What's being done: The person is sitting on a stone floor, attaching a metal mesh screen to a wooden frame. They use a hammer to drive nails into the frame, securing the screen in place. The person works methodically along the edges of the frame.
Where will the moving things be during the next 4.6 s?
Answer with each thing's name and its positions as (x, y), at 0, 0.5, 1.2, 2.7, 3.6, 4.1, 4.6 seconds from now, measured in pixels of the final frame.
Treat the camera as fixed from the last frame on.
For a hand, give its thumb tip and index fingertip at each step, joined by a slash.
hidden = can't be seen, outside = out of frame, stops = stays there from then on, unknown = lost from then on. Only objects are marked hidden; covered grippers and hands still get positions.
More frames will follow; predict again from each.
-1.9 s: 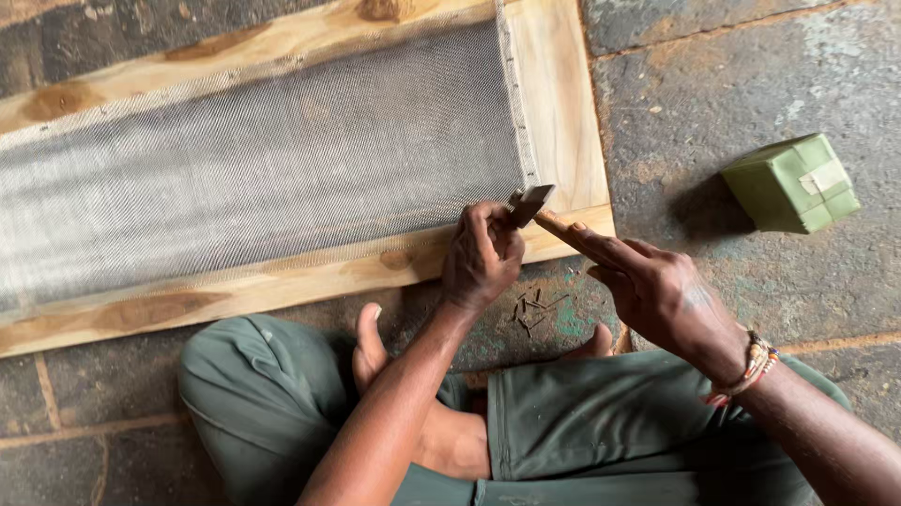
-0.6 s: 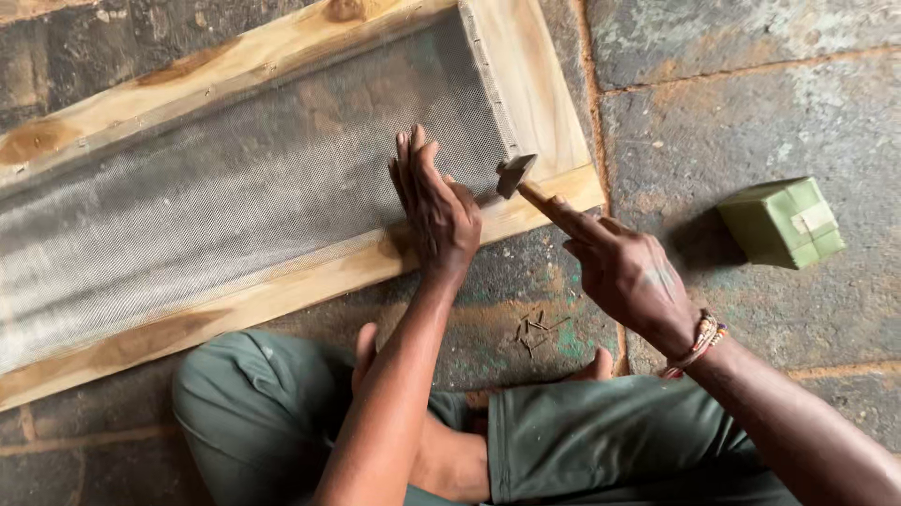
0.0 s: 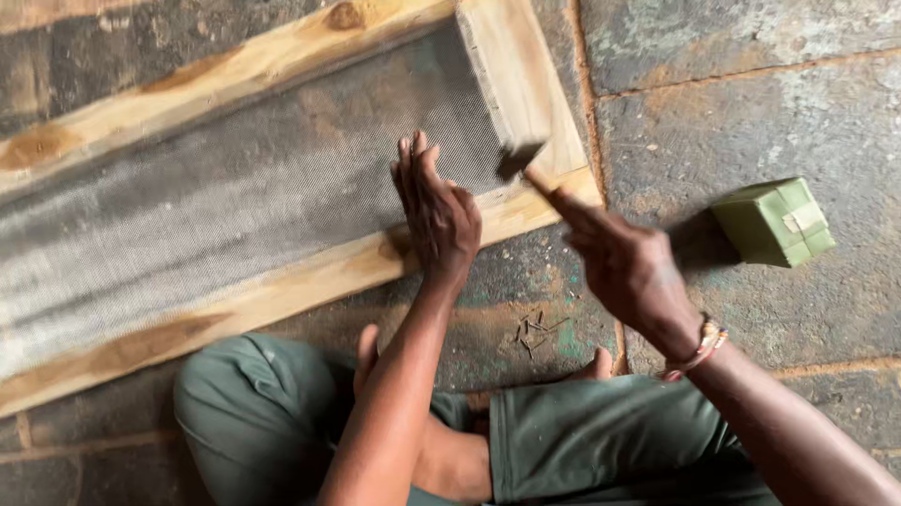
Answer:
hammer with wooden handle: (569, 207) (587, 199) (569, 231) (611, 206) (609, 205) (605, 198) (611, 197)
small metal nail: hidden hidden hidden hidden (493, 299) (387, 217) (419, 190)
left hand: (448, 184)/(431, 144) (452, 187)/(435, 145) (451, 181)/(435, 142) (470, 309)/(479, 302) (486, 302)/(490, 295) (409, 206)/(409, 194) (434, 188)/(435, 182)
right hand: (572, 236)/(560, 189) (581, 206)/(521, 172) (577, 246)/(551, 207) (574, 216)/(589, 166) (576, 214)/(590, 166) (588, 214)/(598, 165) (599, 214)/(608, 166)

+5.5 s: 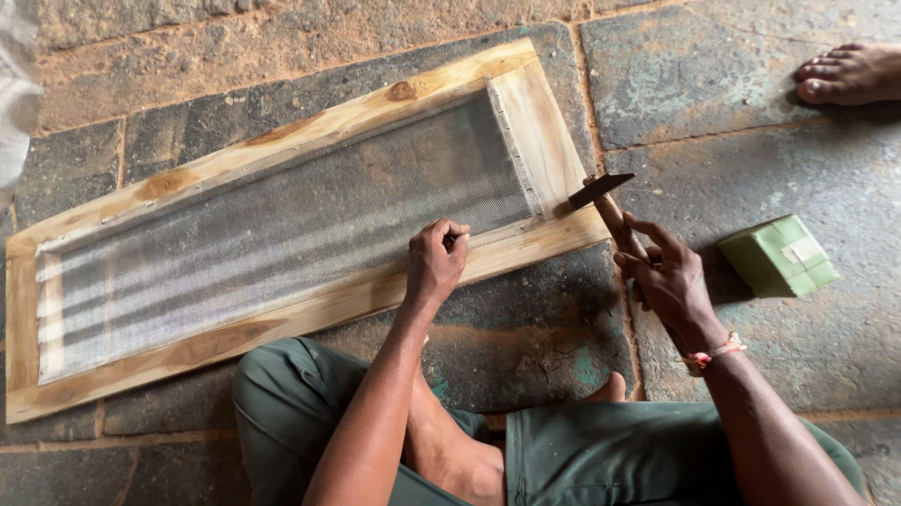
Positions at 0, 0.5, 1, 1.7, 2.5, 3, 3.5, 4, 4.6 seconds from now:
hammer with wooden handle: (624, 236) (655, 254) (659, 255) (651, 258) stops
small metal nail: (456, 235) (466, 231) (479, 234) (491, 232) hidden hidden hidden (481, 239) (475, 243)
left hand: (463, 236)/(464, 233) (471, 229)/(469, 225) (483, 230)/(483, 229) (492, 236)/(492, 224) (489, 234)/(490, 224) (490, 224)/(484, 218) (486, 234)/(484, 230) (480, 237)/(476, 236) (479, 240)/(472, 241)
right hand: (619, 258)/(627, 215) (641, 244)/(654, 220) (650, 250)/(678, 226) (516, 250)/(517, 234) (502, 267)/(491, 249) (885, 180)/(815, 163) (542, 275)/(524, 237) (582, 270)/(578, 257) (505, 274)/(492, 260)

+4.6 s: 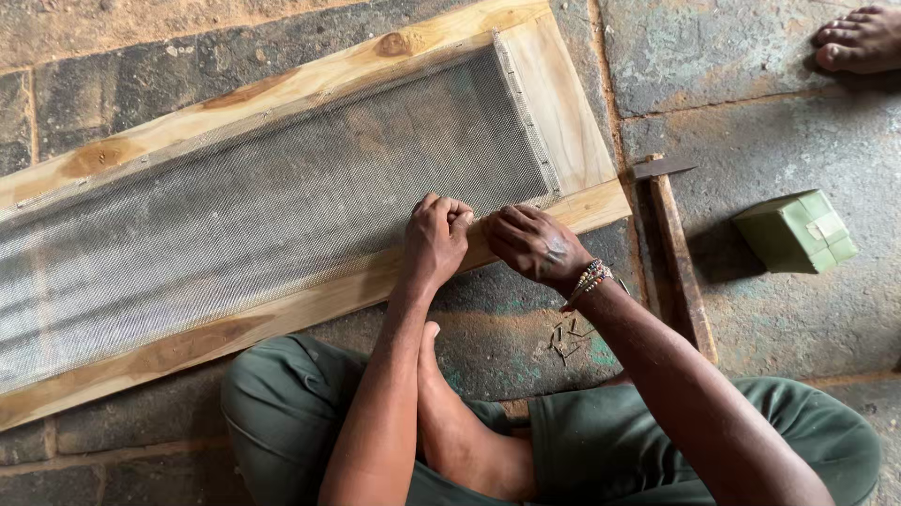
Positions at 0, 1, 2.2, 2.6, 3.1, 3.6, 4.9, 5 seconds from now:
hammer with wooden handle: (676, 246) (676, 246) (555, 255) (561, 243) (551, 252) (545, 258) (559, 243) (559, 247)
left hand: (470, 213)/(463, 215) (476, 225)/(471, 220) (479, 225)/(475, 228) (431, 204)/(419, 184) (436, 196)/(414, 171) stops
right hand: (500, 249)/(487, 235) (663, 217)/(673, 218) (557, 267)/(547, 234) (568, 263)/(570, 232) (561, 271)/(551, 243) (560, 269)/(549, 238) (573, 256)/(559, 232) (573, 257)/(557, 230)

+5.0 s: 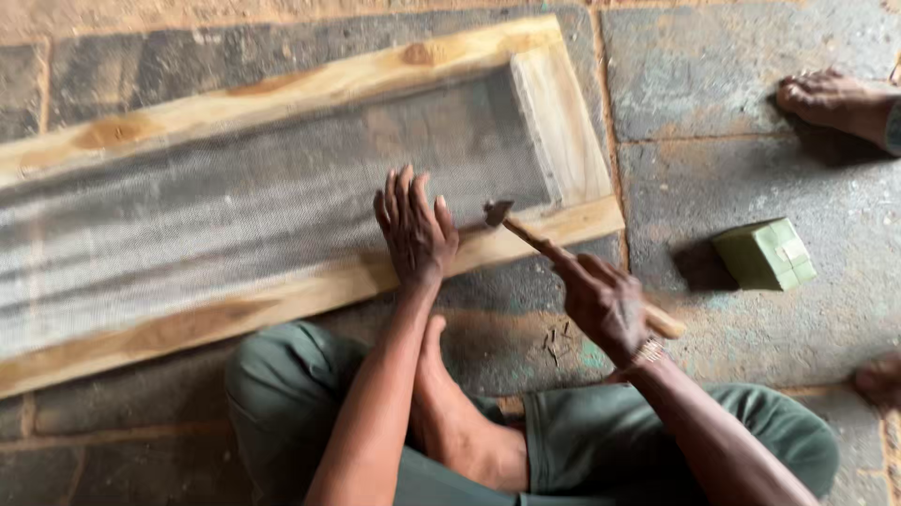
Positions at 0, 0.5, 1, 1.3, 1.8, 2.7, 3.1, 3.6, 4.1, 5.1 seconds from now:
hammer with wooden handle: (556, 254) (643, 228) (670, 253) stops
small metal nail: hidden hidden hidden hidden hidden (503, 317) (509, 300) (403, 224) (426, 234) (425, 233)
left hand: (439, 198)/(422, 176) (442, 194)/(429, 172) (514, 306)/(517, 299) (527, 315)/(530, 308) (521, 327)/(515, 323) (487, 326)/(489, 335) (508, 309)/(507, 301) (408, 221)/(409, 217) (431, 233)/(427, 234) (427, 235)/(426, 232)
right hand: (565, 267)/(552, 241) (627, 237)/(648, 211) (654, 232)/(656, 215) (647, 288)/(627, 269) (617, 241)/(611, 232) (603, 243)/(602, 239) (602, 248)/(604, 238) (483, 253)/(484, 240) (458, 247)/(458, 233) (458, 251)/(452, 246)

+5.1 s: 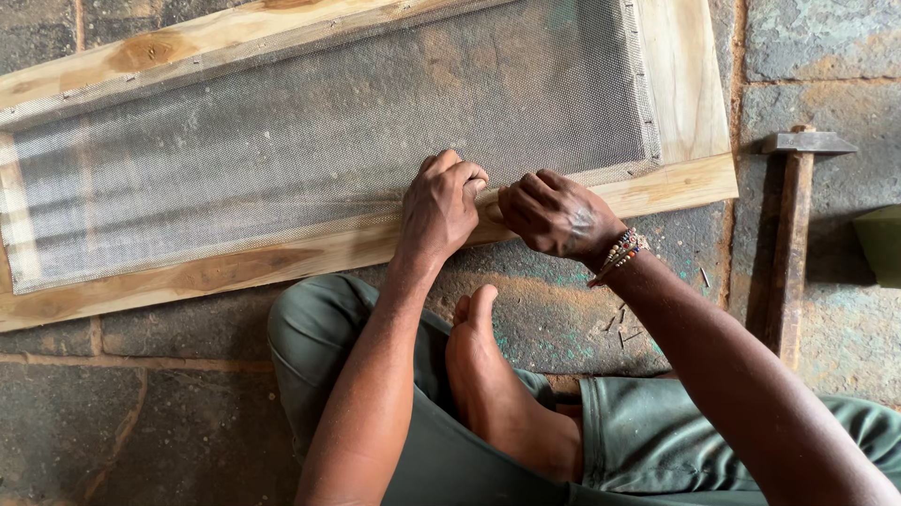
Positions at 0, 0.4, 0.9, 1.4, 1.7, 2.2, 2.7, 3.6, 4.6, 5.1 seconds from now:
hammer with wooden handle: (794, 228) (794, 228) (794, 228) (794, 228) (794, 228) (794, 228) (802, 212) (574, 240) (574, 228) (590, 235)
left hand: (480, 185)/(479, 181) (480, 184)/(479, 182) (483, 188)/(484, 183) (487, 188)/(488, 183) (486, 192)/(484, 184) (485, 185)/(482, 185) (488, 184)/(484, 183) (490, 191)/(486, 192) (440, 152)/(406, 118) (438, 152)/(406, 118)
right hand: (514, 205)/(508, 199) (511, 205)/(505, 196) (514, 211)/(505, 204) (504, 210)/(499, 202) (503, 215)/(497, 203) (708, 222)/(729, 209) (773, 215)/(791, 211) (576, 248)/(552, 202) (578, 235)/(575, 199) (578, 235)/(578, 201)

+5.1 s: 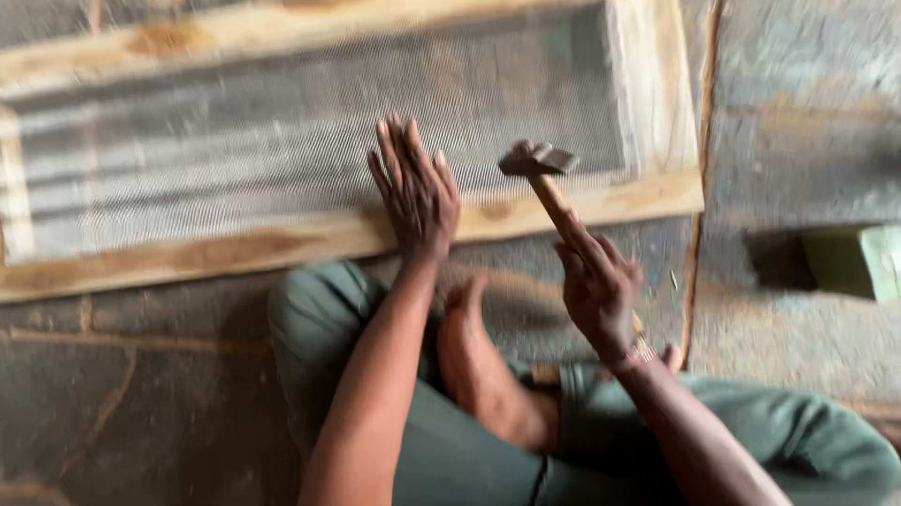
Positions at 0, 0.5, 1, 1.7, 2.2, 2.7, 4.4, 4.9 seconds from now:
hammer with wooden handle: (572, 231) (561, 196) (559, 231) (587, 226) (700, 236) (702, 232) (738, 241) (738, 241)
left hand: (434, 155)/(405, 120) (434, 155)/(406, 120) (436, 154)/(409, 121) (453, 152)/(436, 114) (560, 135)/(530, 79) (562, 120)/(534, 63) unknown
right hand: (561, 239)/(562, 206) (565, 219)/(563, 171) (565, 242)/(556, 219) (581, 238)/(594, 209) (691, 211)/(691, 211) (681, 222)/(700, 221) (672, 222)/(710, 216) (701, 238)/(740, 242)

